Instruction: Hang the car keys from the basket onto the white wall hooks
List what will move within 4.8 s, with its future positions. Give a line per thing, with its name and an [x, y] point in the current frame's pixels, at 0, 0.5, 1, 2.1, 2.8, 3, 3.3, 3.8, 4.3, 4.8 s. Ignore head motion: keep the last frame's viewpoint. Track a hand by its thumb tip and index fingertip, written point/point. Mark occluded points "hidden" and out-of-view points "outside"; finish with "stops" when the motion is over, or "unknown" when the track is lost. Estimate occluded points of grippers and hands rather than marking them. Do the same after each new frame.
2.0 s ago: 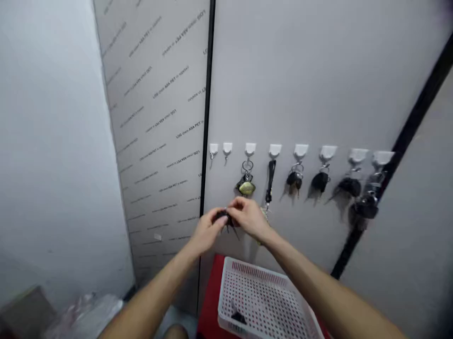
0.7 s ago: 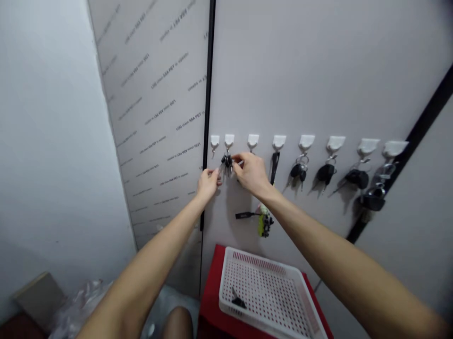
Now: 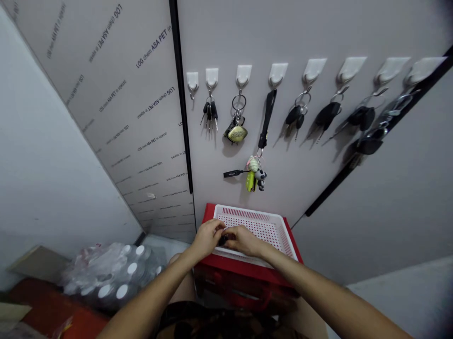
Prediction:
bunch of small black-headed keys: [210, 113] [210, 113] [210, 113] [210, 113] [210, 113] [210, 113] [210, 113] [207, 109] [199, 75] [233, 175]
small black key set: [226, 237] [221, 209] [194, 172] [185, 106] [192, 92] [192, 92] [192, 92] [190, 96] [191, 72] [227, 175]
key bunch with olive-gold fob: [236, 129] [236, 129] [236, 129] [236, 129] [236, 129] [236, 129] [236, 129] [236, 124] [255, 76] [262, 180]
left hand: [220, 232]/[227, 231] [210, 205]/[214, 207] [204, 177]/[207, 170] [183, 101]/[184, 105] [272, 107]/[225, 38] [284, 112]/[246, 42] [229, 124]/[208, 92] [212, 118]/[201, 101] [198, 85]/[195, 71] [232, 182]/[237, 172]
right hand: [229, 245]/[219, 241] [222, 209]/[218, 205] [205, 168]/[202, 168] [191, 117]/[188, 105] [289, 109]/[363, 15] [288, 116]/[354, 26] [272, 131]/[278, 100] [233, 132]/[236, 111] [246, 84]/[242, 75] [252, 180]/[243, 173]

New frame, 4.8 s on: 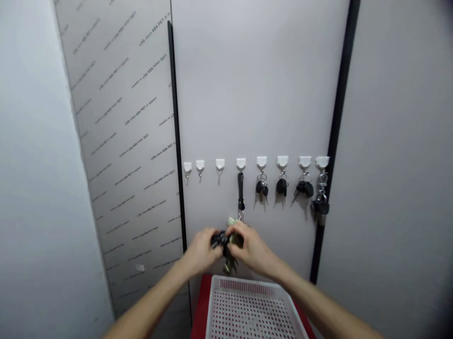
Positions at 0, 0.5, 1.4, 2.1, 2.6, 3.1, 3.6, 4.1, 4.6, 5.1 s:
bunch of small black-headed keys: [220, 241] [243, 311] [243, 311] hidden hidden hidden hidden hidden hidden hidden
small black key set: [214, 242] [229, 308] [229, 308] [229, 308] hidden hidden hidden hidden hidden hidden
key bunch with olive-gold fob: [232, 250] outside stops
black lanyard keychain with lime-green tag: [240, 209] [240, 209] [259, 221] [267, 271] [248, 311] [249, 301] stops
black keys on large ring: [261, 188] [261, 188] [263, 176] [261, 180] [252, 269] hidden hidden hidden hidden hidden
black car key pair: [282, 187] [282, 187] [282, 187] [282, 187] [282, 187] [282, 187] [286, 174] [287, 171] [273, 232] hidden
splayed black car keys: [304, 188] [304, 188] [304, 188] [304, 188] [304, 188] [304, 188] [307, 180] [306, 177] [284, 244] hidden
left hand: [220, 248]/[224, 238] [238, 276]/[241, 270] [259, 179]/[260, 186] [258, 235]/[262, 240] [245, 281]/[245, 290] [279, 225]/[268, 211] [286, 173]/[285, 174] [289, 165]/[285, 170] [278, 232]/[277, 239] [249, 308]/[252, 299]
right hand: [234, 246]/[227, 240] [261, 275]/[253, 268] [269, 172]/[261, 169] [264, 166]/[257, 165] [262, 255]/[255, 256] [317, 206]/[317, 194] [329, 175]/[317, 169] [320, 162]/[310, 163] [297, 231]/[286, 231] [314, 234]/[308, 229]

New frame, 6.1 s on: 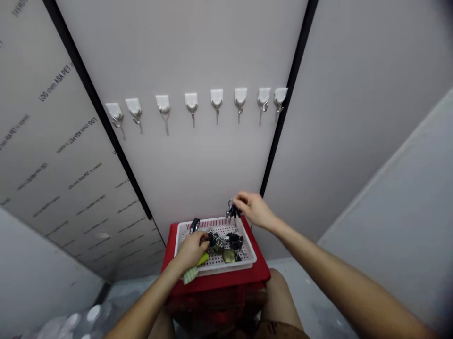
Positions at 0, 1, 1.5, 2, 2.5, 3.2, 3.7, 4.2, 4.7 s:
black lanyard keychain with lime-green tag: [196, 259] [191, 266] [189, 259] [191, 256] [217, 238] [280, 172] [280, 169] [286, 168] [268, 172]
left hand: [207, 243]/[209, 241] [217, 155]/[228, 182] [198, 221]/[193, 225] [194, 226]/[195, 223] [213, 213]/[212, 203] [278, 142]/[277, 149] [285, 136]/[285, 146] [287, 136]/[288, 147] [261, 162]/[262, 158]
right hand: [235, 200]/[236, 207] [249, 150]/[246, 178] [206, 210]/[213, 221] [205, 225]/[207, 231] [212, 188]/[211, 194] [295, 99]/[292, 99] [289, 108]/[288, 113] [288, 112]/[285, 113] [278, 141]/[275, 134]

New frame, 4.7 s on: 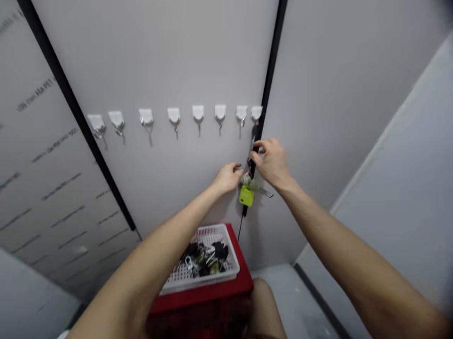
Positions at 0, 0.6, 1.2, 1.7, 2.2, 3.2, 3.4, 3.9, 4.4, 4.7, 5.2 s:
black car key pair: hidden hidden hidden [202, 251] [219, 217] [237, 137] [240, 142] stops
black key with metal carabiner: hidden hidden hidden hidden hidden hidden hidden hidden [205, 259] [204, 252] [203, 242]
left hand: [240, 174]/[241, 170] [195, 258]/[200, 250] [198, 252]/[198, 252] unknown
right hand: [253, 155]/[251, 149] [219, 256]/[212, 252] [215, 259]/[213, 255] [212, 252]/[209, 246] [227, 216]/[224, 216] [246, 127]/[241, 126] [246, 149]/[243, 140] [220, 261]/[214, 254] [212, 260]/[209, 257] [213, 247]/[211, 246] [214, 239]/[217, 238]

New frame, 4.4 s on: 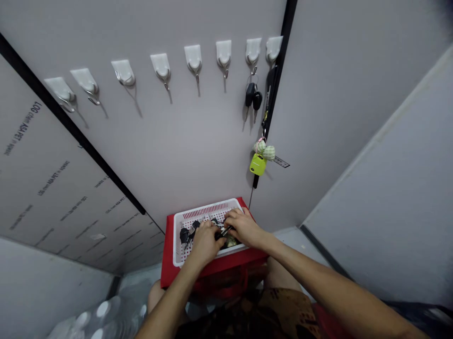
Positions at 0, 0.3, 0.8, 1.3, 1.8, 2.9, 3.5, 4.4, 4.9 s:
black key with metal carabiner: [221, 232] [219, 226] [216, 216] [216, 222] [216, 219] [224, 111] [222, 119] stops
left hand: [225, 239]/[223, 235] [219, 234]/[217, 219] [214, 225]/[216, 218] [214, 222]/[218, 214] [210, 205]/[216, 207] [212, 171]/[212, 156] [205, 233]/[209, 229] [219, 224]/[224, 221] [211, 214]/[214, 217]
right hand: [228, 233]/[225, 230] [229, 220]/[227, 220] [231, 213]/[233, 212] [219, 221]/[216, 213] [219, 212]/[216, 213] [234, 125]/[232, 115] [221, 228]/[216, 226] [219, 197]/[219, 198] [226, 194]/[225, 194]

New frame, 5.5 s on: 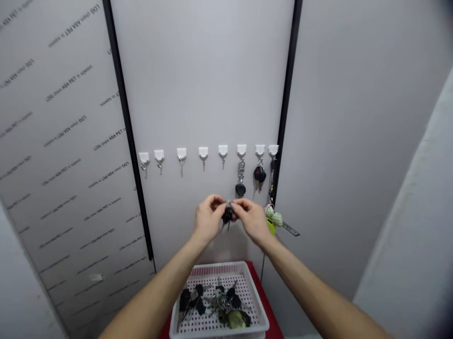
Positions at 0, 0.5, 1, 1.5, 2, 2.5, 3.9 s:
bunch of small black-headed keys: [228, 215] [222, 173] [223, 178] stops
key bunch with olive-gold fob: [236, 318] [236, 318] [236, 318] [236, 318] [236, 318] [236, 318] [221, 311]
black keys on large ring: hidden hidden hidden [220, 306] [221, 293] [213, 250] [205, 177]
left hand: [224, 206]/[226, 205] [219, 174]/[222, 165] [215, 288]/[218, 281] [213, 301]/[219, 295] [219, 291]/[223, 280] [211, 244]/[215, 240] [211, 313]/[216, 303]
right hand: [231, 205]/[230, 209] [226, 165]/[223, 166] [238, 282]/[230, 280] [224, 300]/[221, 301] [221, 278]/[221, 283] [214, 230]/[213, 228] [231, 315]/[224, 306]

